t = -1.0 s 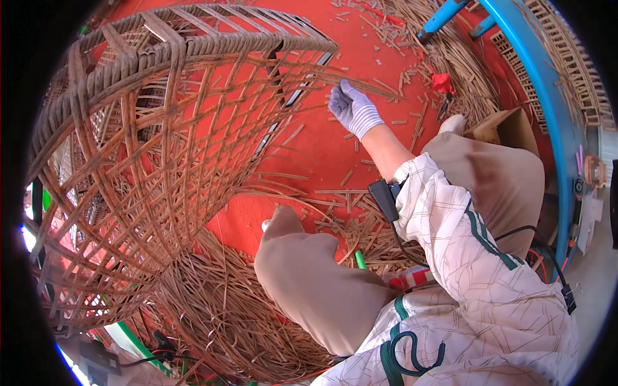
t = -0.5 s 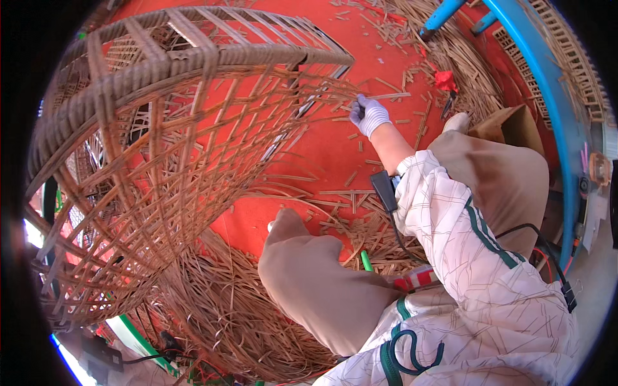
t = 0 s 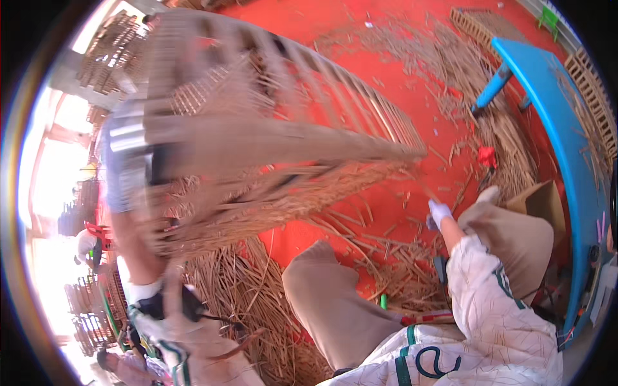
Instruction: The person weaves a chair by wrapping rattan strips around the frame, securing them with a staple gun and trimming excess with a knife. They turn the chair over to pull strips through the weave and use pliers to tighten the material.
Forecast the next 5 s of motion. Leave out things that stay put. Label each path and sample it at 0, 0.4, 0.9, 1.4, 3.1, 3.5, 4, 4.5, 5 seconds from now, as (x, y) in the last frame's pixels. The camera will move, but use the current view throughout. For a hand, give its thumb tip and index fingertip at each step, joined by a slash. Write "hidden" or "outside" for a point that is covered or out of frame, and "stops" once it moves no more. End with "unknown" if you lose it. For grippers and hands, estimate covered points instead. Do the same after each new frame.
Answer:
woven rattan chair frame: (261, 154) (381, 260) (397, 326) (412, 325) (442, 301) (442, 303) (436, 312) (433, 316) (427, 292)
long rattan strip: (421, 183) (479, 222) (485, 297) (503, 289) (514, 280) (502, 277) (495, 288) (488, 294) (492, 277)
left hand: (138, 190)/(155, 183) (488, 194)/(469, 172) (497, 281)/(486, 261) (498, 299)/(497, 277) (498, 298)/(498, 284) (497, 297)/(502, 278) (499, 294)/(505, 271) (508, 284)/(510, 259) (510, 243)/(509, 219)
right hand: (430, 199)/(428, 210) (524, 183)/(516, 183) (507, 276)/(518, 233) (535, 292)/(543, 265) (519, 269)/(519, 264) (500, 257)/(507, 256) (502, 248)/(506, 246) (516, 225)/(520, 219) (513, 265)/(510, 237)

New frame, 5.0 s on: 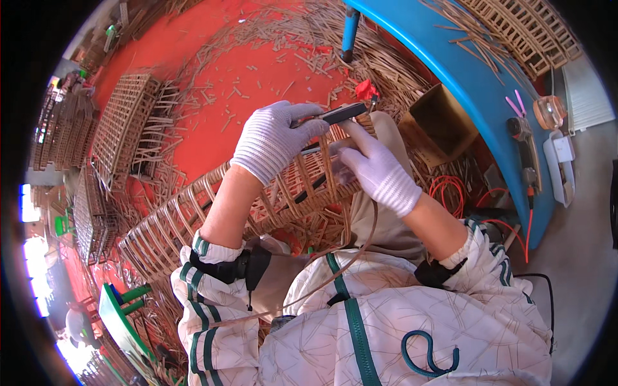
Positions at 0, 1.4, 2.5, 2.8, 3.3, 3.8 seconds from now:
woven rattan chair frame: (251, 198) (258, 137) (236, 151) (235, 153) (226, 165) (222, 170)
long rattan strip: (328, 169) (334, 174) (350, 174) (352, 167) (311, 133) (300, 127)
left hand: (320, 129)/(315, 111) (276, 63)/(274, 61) (296, 71)/(310, 48) (299, 75)/(313, 51) (295, 76)/(298, 63) (277, 87)/(284, 72)
right hand: (343, 149)/(332, 127) (345, 135)/(344, 123) (349, 123)/(343, 112) (319, 94)/(316, 84) (310, 102)/(313, 100) (304, 109)/(313, 111)

